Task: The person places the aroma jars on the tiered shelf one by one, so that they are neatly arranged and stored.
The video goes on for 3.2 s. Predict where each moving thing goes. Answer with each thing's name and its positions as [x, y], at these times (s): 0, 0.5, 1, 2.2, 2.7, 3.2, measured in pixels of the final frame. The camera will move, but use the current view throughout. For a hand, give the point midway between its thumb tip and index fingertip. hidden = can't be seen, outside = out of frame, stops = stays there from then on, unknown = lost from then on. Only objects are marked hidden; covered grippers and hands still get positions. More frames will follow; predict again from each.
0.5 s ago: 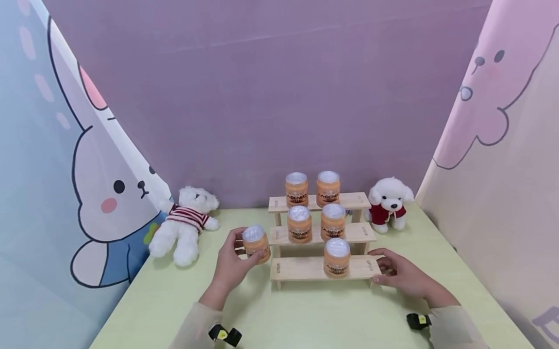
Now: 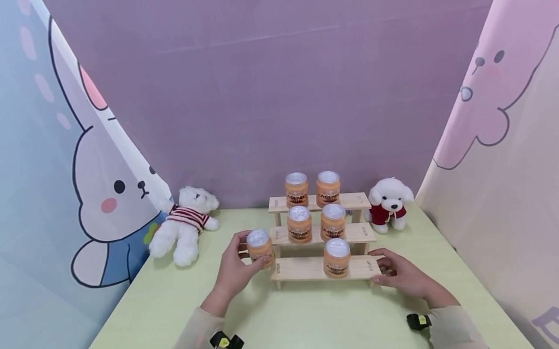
orange aroma jar with silver lid: [260, 249] [275, 255] [289, 256] [300, 259] stops
left hand: [259, 246] [275, 252] [289, 253] [298, 259] stops

